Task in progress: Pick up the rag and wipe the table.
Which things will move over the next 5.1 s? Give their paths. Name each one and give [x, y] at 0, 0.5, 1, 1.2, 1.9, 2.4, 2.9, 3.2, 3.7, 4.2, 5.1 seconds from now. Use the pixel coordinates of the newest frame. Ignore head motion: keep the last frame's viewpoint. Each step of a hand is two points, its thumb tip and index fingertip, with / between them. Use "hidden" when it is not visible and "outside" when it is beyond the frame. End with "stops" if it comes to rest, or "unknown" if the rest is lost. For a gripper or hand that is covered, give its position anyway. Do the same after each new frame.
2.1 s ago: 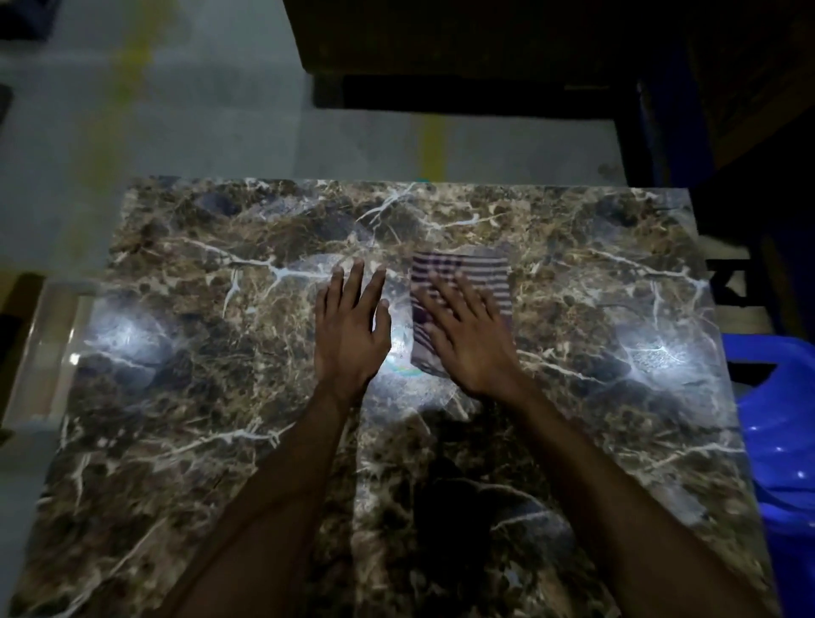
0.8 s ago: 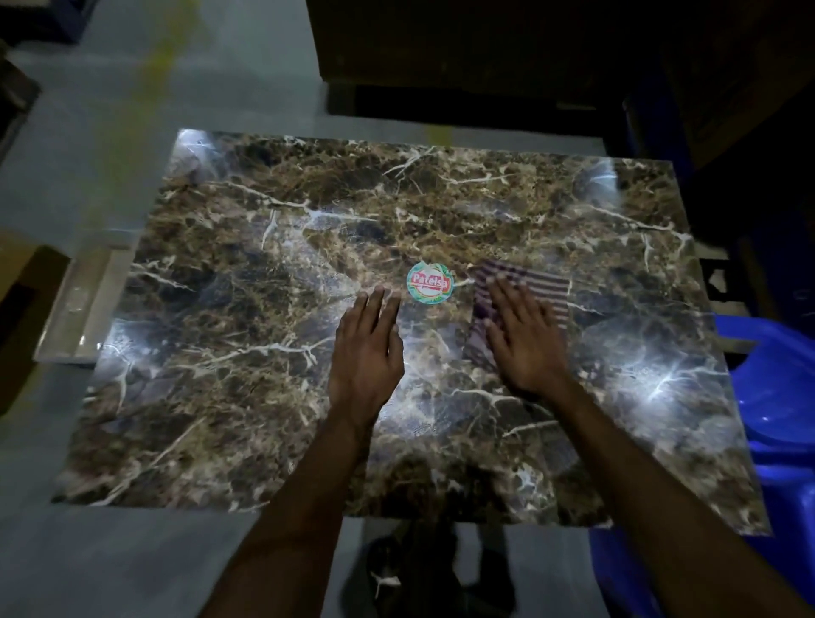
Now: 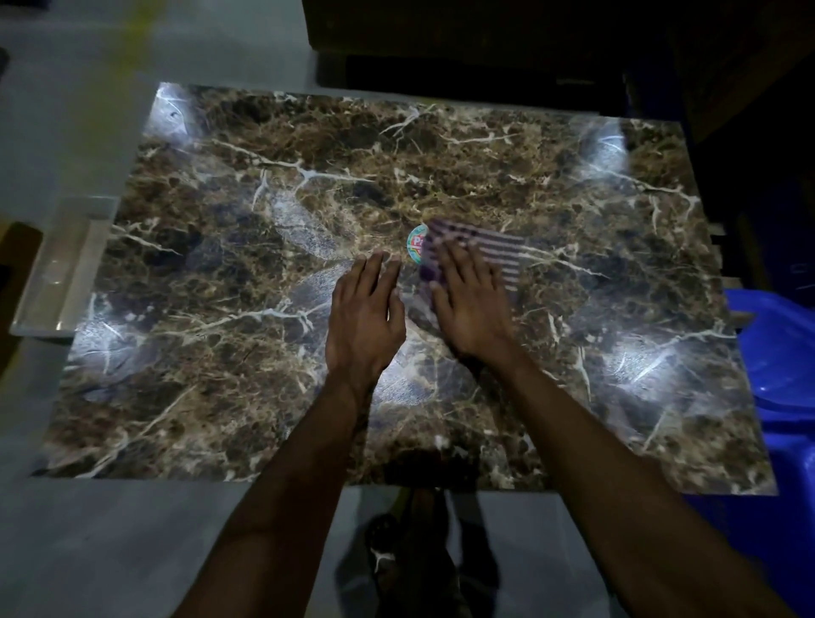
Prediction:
purple and white striped rag: [469, 274] [484, 282] [502, 291] [476, 357] [517, 429] [482, 440] [483, 437] [541, 415] [545, 434] [569, 437] [552, 443]
left hand: [392, 292]/[389, 260] [392, 291]/[390, 259] [392, 293]/[391, 263] [394, 298]/[393, 273] [401, 385]/[401, 348] [401, 384]/[401, 349] [407, 394]/[413, 371] [409, 397]/[415, 375] [417, 399]/[429, 368] [426, 402]/[435, 362] [454, 384]/[444, 362]
right hand: [439, 282]/[446, 244] [449, 287]/[460, 249] [469, 294]/[480, 256] [447, 374]/[446, 329] [484, 440]/[484, 390] [451, 459]/[450, 408] [450, 453]/[452, 403] [503, 416]/[522, 370] [509, 439]/[523, 392] [533, 444]/[547, 397] [522, 464]/[519, 411]

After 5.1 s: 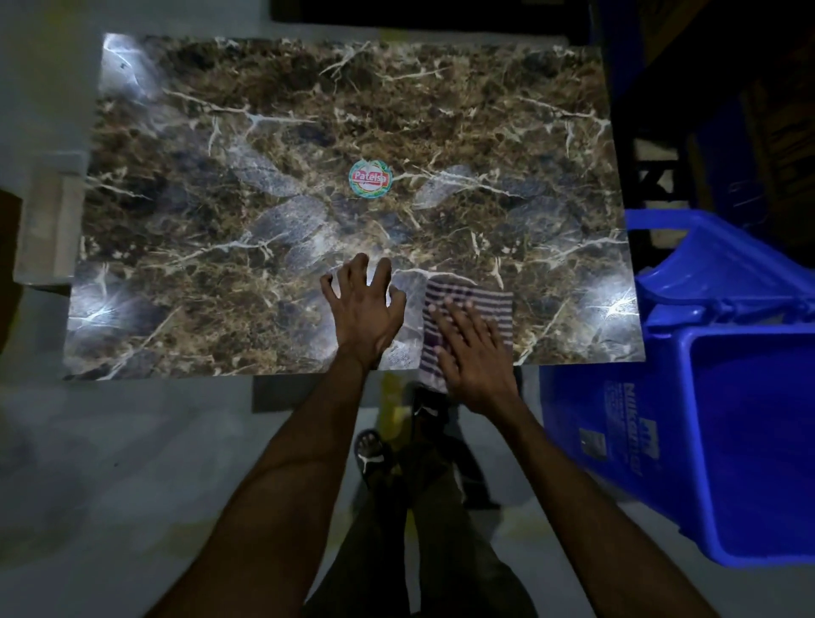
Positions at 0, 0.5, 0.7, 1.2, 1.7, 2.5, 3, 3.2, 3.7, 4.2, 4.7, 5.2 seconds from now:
purple and white striped rag: [467, 331] [468, 321] [513, 285] [520, 284] [509, 293] [470, 277] [459, 235] [447, 261] [446, 219] [445, 186] [448, 165] [463, 147]
left hand: [391, 292]/[383, 276] [399, 283]/[392, 248] [398, 284]/[392, 248] [399, 283]/[393, 246] [399, 283]/[393, 246] [400, 282]/[394, 245] [398, 264]/[393, 242] [387, 225]/[385, 206] [395, 168]/[392, 149] [399, 164]/[391, 138] stops
right hand: [444, 348]/[442, 309] [442, 334]/[439, 296] [481, 288]/[490, 253] [493, 294]/[496, 259] [481, 305]/[482, 269] [443, 281]/[446, 248] [432, 242]/[437, 209] [424, 275]/[418, 241] [423, 235]/[422, 203] [420, 199]/[418, 169] [421, 175]/[419, 144] [435, 150]/[440, 123]

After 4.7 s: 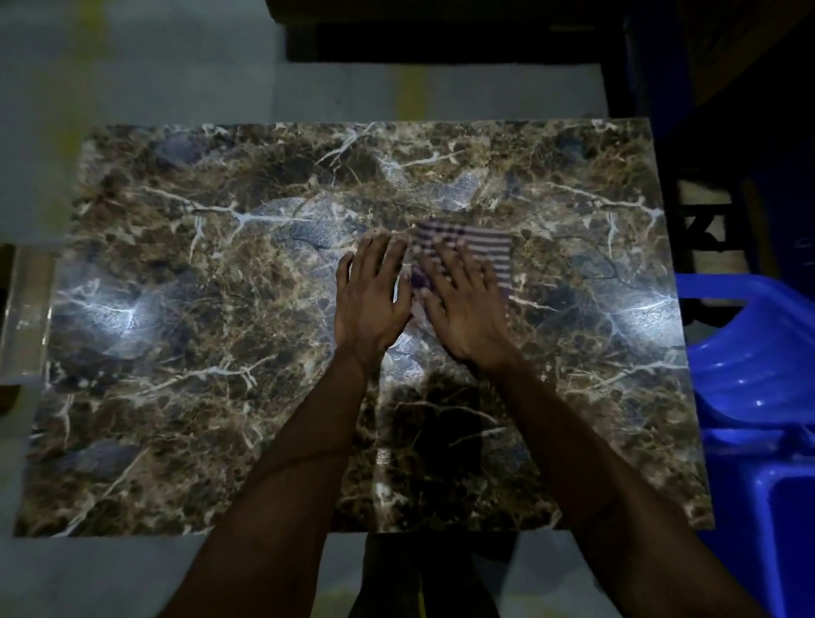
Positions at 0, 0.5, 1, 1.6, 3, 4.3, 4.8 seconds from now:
purple and white striped rag: [462, 276] [481, 253] [481, 247] [454, 257] [491, 215] [439, 160] [451, 150]
left hand: [403, 274]/[396, 241] [402, 275]/[395, 240] [399, 274]/[392, 240] [395, 274]/[394, 239] [392, 218]/[382, 179] [386, 191]/[383, 168] [381, 181]/[380, 146]
right hand: [429, 289]/[428, 250] [447, 259]/[453, 223] [445, 251]/[452, 215] [425, 265]/[425, 229] [460, 219]/[463, 185] [405, 169]/[405, 143] [417, 154]/[419, 123]

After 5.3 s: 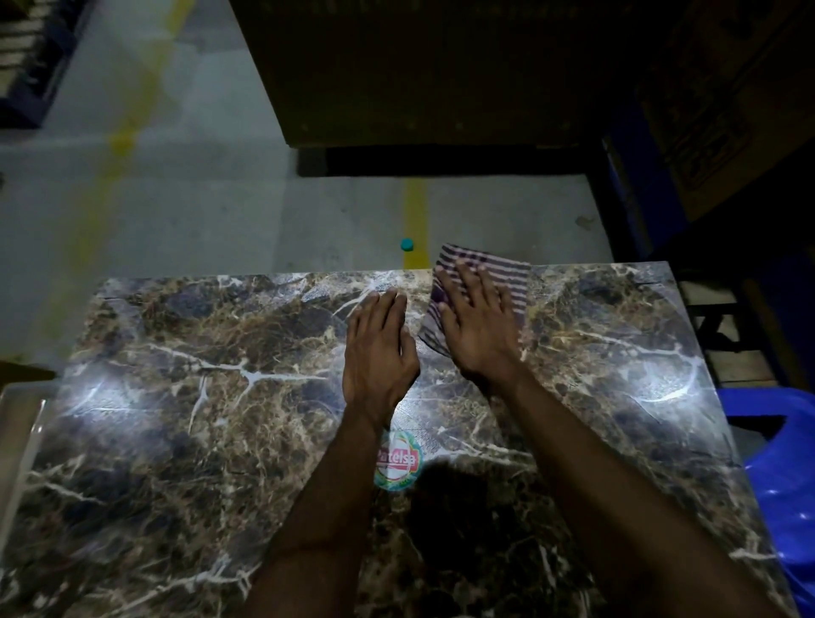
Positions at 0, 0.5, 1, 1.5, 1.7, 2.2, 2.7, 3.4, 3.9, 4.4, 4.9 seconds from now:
purple and white striped rag: [479, 299] [482, 296] [504, 296] [520, 304] [502, 291] [538, 296] [563, 293] [552, 310] [554, 296] [584, 287] [597, 288]
left hand: [402, 330]/[398, 296] [402, 329]/[398, 296] [416, 337]/[417, 302] [430, 340]/[422, 299] [432, 341]/[423, 299] [461, 325]/[433, 307] [475, 324]/[457, 290] [489, 327]/[472, 294] [498, 333]/[490, 296] stops
right hand: [446, 303]/[446, 270] [450, 296]/[453, 264] [469, 301]/[474, 269] [490, 311]/[491, 278] [466, 294]/[469, 264] [504, 297]/[504, 267] [530, 290]/[538, 258] [524, 319]/[524, 282] [524, 302]/[528, 268] [551, 284]/[554, 255] [564, 285]/[568, 254]

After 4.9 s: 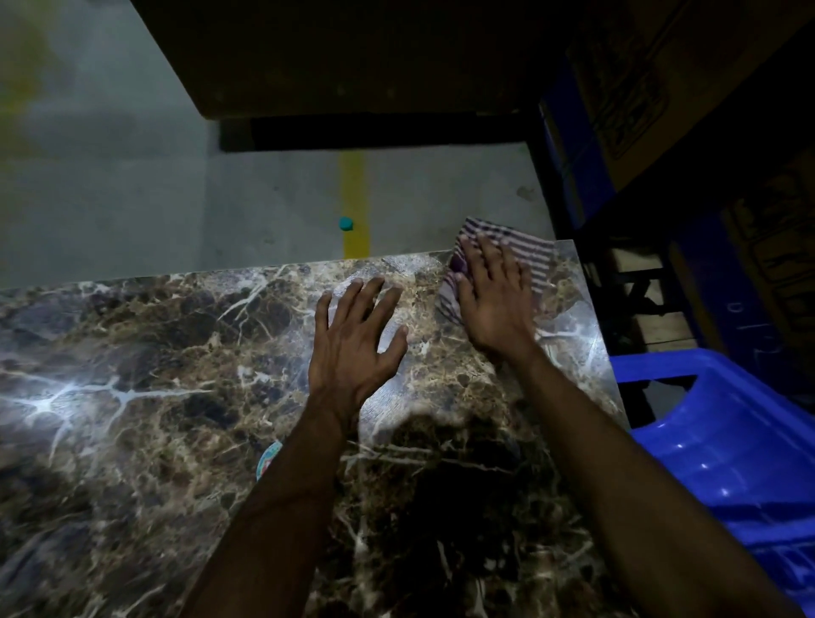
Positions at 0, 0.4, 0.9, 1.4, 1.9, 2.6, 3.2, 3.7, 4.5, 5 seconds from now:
purple and white striped rag: [498, 274] [537, 308] [548, 311] [558, 314] [570, 314] [524, 419] [462, 411] [412, 387] [425, 475] [410, 493]
left hand: [397, 327]/[391, 287] [405, 329]/[395, 292] [448, 318]/[430, 281] [448, 319]/[435, 282] [449, 319]/[436, 284] [371, 411]/[368, 372] [364, 408]/[354, 368] [344, 410]/[338, 370] [320, 421]/[336, 395] [333, 467]/[330, 423]
right hand: [463, 272]/[471, 239] [502, 317]/[512, 280] [517, 321]/[519, 280] [527, 330]/[528, 288] [543, 327]/[545, 287] [492, 436]/[488, 387] [434, 428]/[428, 380] [384, 407]/[379, 361] [401, 496]/[388, 446] [381, 519]/[372, 464]

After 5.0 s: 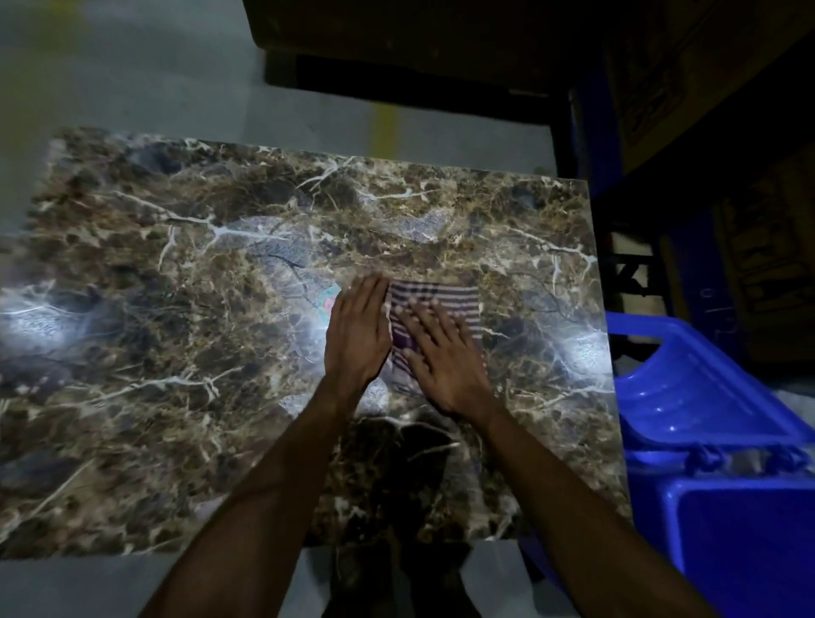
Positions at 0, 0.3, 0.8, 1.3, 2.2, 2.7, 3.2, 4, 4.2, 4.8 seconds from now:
purple and white striped rag: [436, 333] [476, 297] [539, 293] [563, 305] [551, 318] [582, 258] [596, 381] [530, 424] [560, 375] [513, 399]
left hand: [378, 307]/[379, 277] [415, 326]/[408, 293] [446, 324]/[432, 291] [459, 321]/[455, 288] [470, 324]/[460, 288] [471, 324]/[461, 288] [473, 326]/[462, 291] [395, 401]/[386, 364] [395, 400]/[385, 362] [386, 397]/[373, 359]
right hand: [411, 348]/[409, 309] [443, 305]/[452, 270] [509, 296]/[520, 265] [536, 310]/[542, 277] [525, 327]/[526, 292] [560, 260]/[569, 234] [572, 386]/[589, 352] [507, 440]/[503, 400] [530, 380]/[537, 343] [484, 409]/[484, 369]

